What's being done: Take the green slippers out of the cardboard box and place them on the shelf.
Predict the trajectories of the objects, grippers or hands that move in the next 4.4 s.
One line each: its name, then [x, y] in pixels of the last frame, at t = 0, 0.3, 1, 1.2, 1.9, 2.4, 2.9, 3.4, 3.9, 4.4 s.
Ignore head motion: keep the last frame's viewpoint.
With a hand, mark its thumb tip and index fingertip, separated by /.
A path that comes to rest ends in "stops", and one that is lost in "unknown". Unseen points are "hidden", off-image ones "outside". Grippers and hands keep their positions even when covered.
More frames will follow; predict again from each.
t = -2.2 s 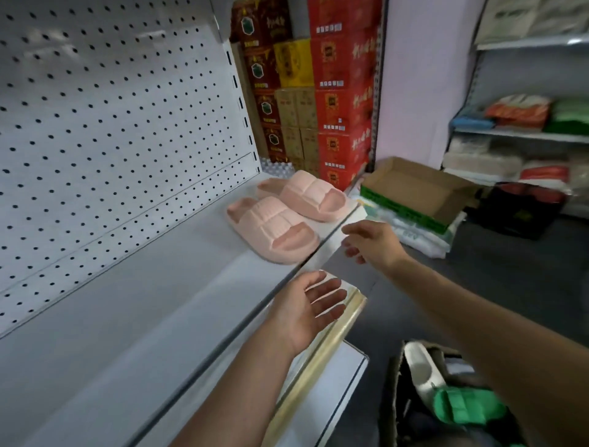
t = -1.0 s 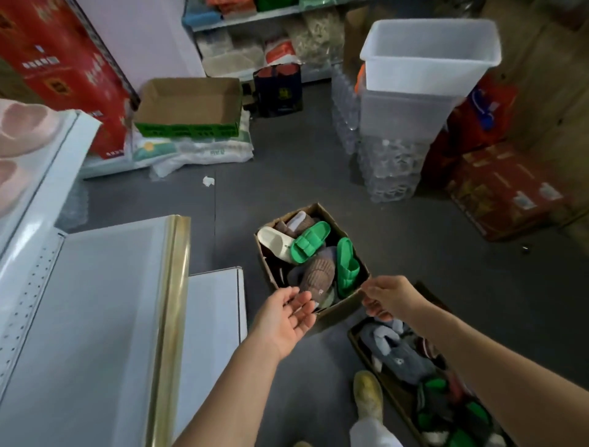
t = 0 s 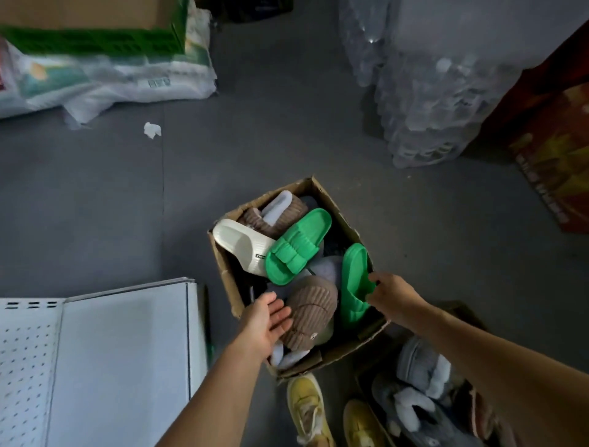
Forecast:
green slide slipper: [297, 246] [297, 246] [302, 247] [301, 233] [312, 204] [263, 129] outside hidden hidden hidden
green slide slipper: [355, 284] [356, 289] [370, 280] [377, 291] [348, 285] [324, 276] [289, 293] hidden hidden hidden
left hand: [274, 296]/[281, 296] [277, 275]/[275, 276] [283, 266]/[282, 264] [276, 264]/[278, 262] [244, 211]/[230, 210] [110, 106]/[126, 165] unknown
right hand: [369, 300]/[368, 278] [358, 269]/[348, 238] [379, 256]/[375, 247] [399, 251]/[398, 247] [441, 243]/[424, 238] [538, 199]/[461, 46] unknown

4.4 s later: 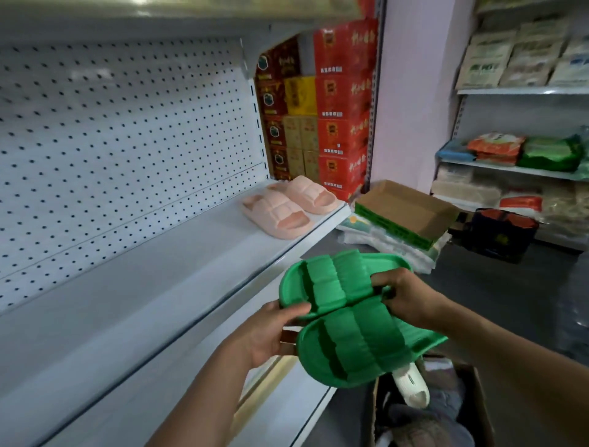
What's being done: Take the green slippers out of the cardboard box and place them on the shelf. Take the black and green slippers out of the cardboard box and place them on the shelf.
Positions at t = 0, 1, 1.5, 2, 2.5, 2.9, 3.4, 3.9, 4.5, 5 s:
green slide slipper: [342, 281] [161, 296] [142, 289] [158, 292] [181, 287] [179, 289] [186, 283] [186, 283] [186, 283] hidden
green slide slipper: [368, 341] [208, 342] [193, 266] [222, 248] [223, 249] [220, 254] [221, 252] [221, 252] [221, 252] hidden
left hand: [314, 309]/[315, 308] [130, 386]/[137, 366] [170, 299]/[174, 300] [172, 296]/[201, 295] [210, 282]/[244, 282] [208, 283]/[249, 285] [254, 293]/[267, 298] [268, 348]/[276, 351] [386, 433]/[397, 445] outside
right hand: [388, 297]/[377, 299] [196, 290]/[177, 281] [188, 298]/[190, 296] [243, 254]/[239, 254] [251, 255]/[252, 247] [255, 256]/[252, 254] [264, 257]/[267, 250] [319, 322]/[313, 315] outside outside

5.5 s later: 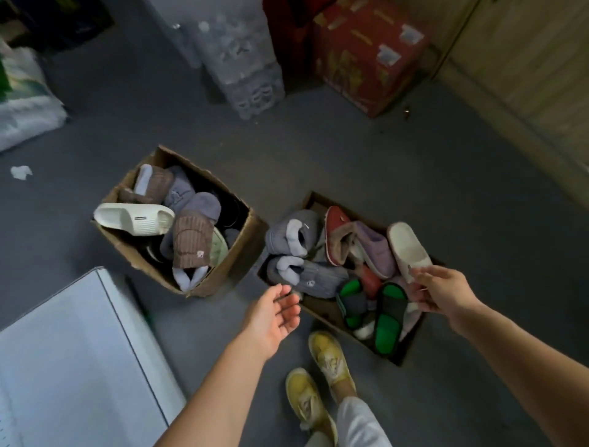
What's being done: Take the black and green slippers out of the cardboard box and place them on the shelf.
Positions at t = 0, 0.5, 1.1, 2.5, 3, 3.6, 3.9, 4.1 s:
black and green slipper: [352, 301] [352, 301] [352, 300] [335, 315] [317, 349] hidden hidden hidden
left hand: [281, 287]/[291, 291] [345, 303]/[348, 304] [351, 302]/[333, 296] [322, 290]/[335, 295] [265, 314]/[314, 311] unknown
right hand: [418, 276]/[409, 274] [411, 330]/[407, 334] [395, 314]/[397, 320] [401, 297]/[386, 291] [401, 290]/[375, 283] unknown

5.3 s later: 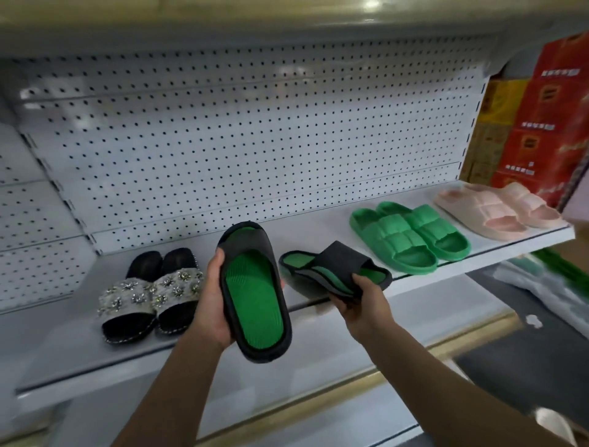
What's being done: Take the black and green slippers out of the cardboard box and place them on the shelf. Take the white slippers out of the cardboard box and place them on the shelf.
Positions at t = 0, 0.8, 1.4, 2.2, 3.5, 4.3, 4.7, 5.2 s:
black and green slipper: [253, 290] [264, 241] [319, 220] [320, 250] [334, 256] hidden hidden hidden
black and green slipper: [335, 272] [281, 275] [281, 275] [284, 257] [297, 273] hidden hidden hidden
left hand: [222, 249]/[264, 258] [240, 221]/[267, 223] [313, 244]/[314, 240] [309, 293]/[300, 259] [456, 344]/[459, 347] outside outside outside
right hand: [347, 277]/[344, 276] [301, 280]/[295, 281] [331, 239]/[324, 243] [338, 260]/[341, 258] [528, 385]/[509, 370] outside outside outside

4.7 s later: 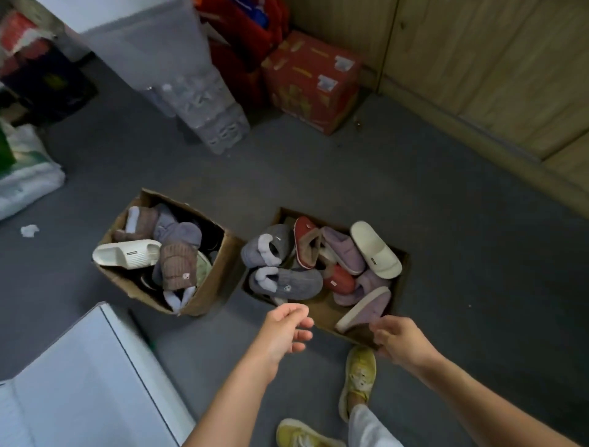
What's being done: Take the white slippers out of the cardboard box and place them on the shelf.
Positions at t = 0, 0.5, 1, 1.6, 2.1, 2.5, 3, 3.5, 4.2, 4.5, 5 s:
white slide slipper: [375, 249] [375, 249] [375, 249] [374, 247] [388, 260] [381, 261] [387, 262] [379, 282] [269, 267] [223, 249] [214, 244]
red fur-lined slipper: [306, 241] [306, 241] [306, 241] [305, 243] [312, 254] [340, 263] [328, 257] [330, 250] [316, 244] stops
gray slipper with white fur collar: [267, 246] [267, 246] [267, 246] [267, 246] [267, 246] [267, 246] [267, 246] [267, 246] [267, 246] [264, 245] [245, 241]
left hand: [305, 309]/[309, 312] [339, 284]/[342, 285] [317, 261]/[318, 262] [306, 256]/[300, 257] [318, 269]/[314, 270] [330, 284]/[328, 280] [320, 277]/[320, 275] [325, 274]/[316, 263] [275, 271]/[260, 261] [229, 257]/[214, 244] [217, 250]/[204, 238]
right hand: [379, 334]/[370, 338] [393, 303]/[385, 304] [374, 270]/[371, 264] [374, 265]/[373, 250] [384, 267]/[388, 268] [372, 270]/[376, 271] [378, 265]/[383, 263] [378, 283]/[381, 281] [293, 250]/[295, 249] [257, 249]/[274, 239] [308, 257]/[307, 262]

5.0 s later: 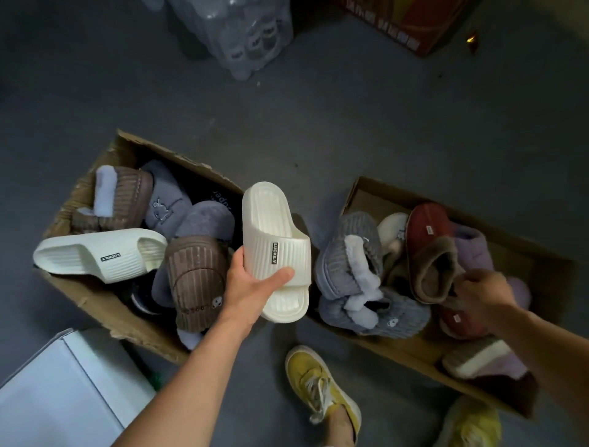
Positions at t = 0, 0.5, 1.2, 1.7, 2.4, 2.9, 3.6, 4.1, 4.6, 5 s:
white slide slipper: [275, 252] [270, 261] [271, 283] [149, 340] [7, 343] [3, 349] outside hidden hidden hidden
white slide slipper: [100, 254] [100, 254] [100, 254] [100, 254] [100, 254] [92, 256] outside hidden hidden hidden
left hand: [293, 273]/[261, 244] [287, 278]/[257, 255] [289, 292]/[259, 274] [170, 354]/[158, 322] [26, 347]/[40, 343] [14, 353]/[33, 345] outside unknown
right hand: [459, 284]/[456, 291] [354, 273]/[367, 266] [383, 270]/[380, 274] [282, 278]/[281, 285] [139, 239]/[133, 220] [129, 241]/[137, 228] [24, 319]/[46, 322] unknown

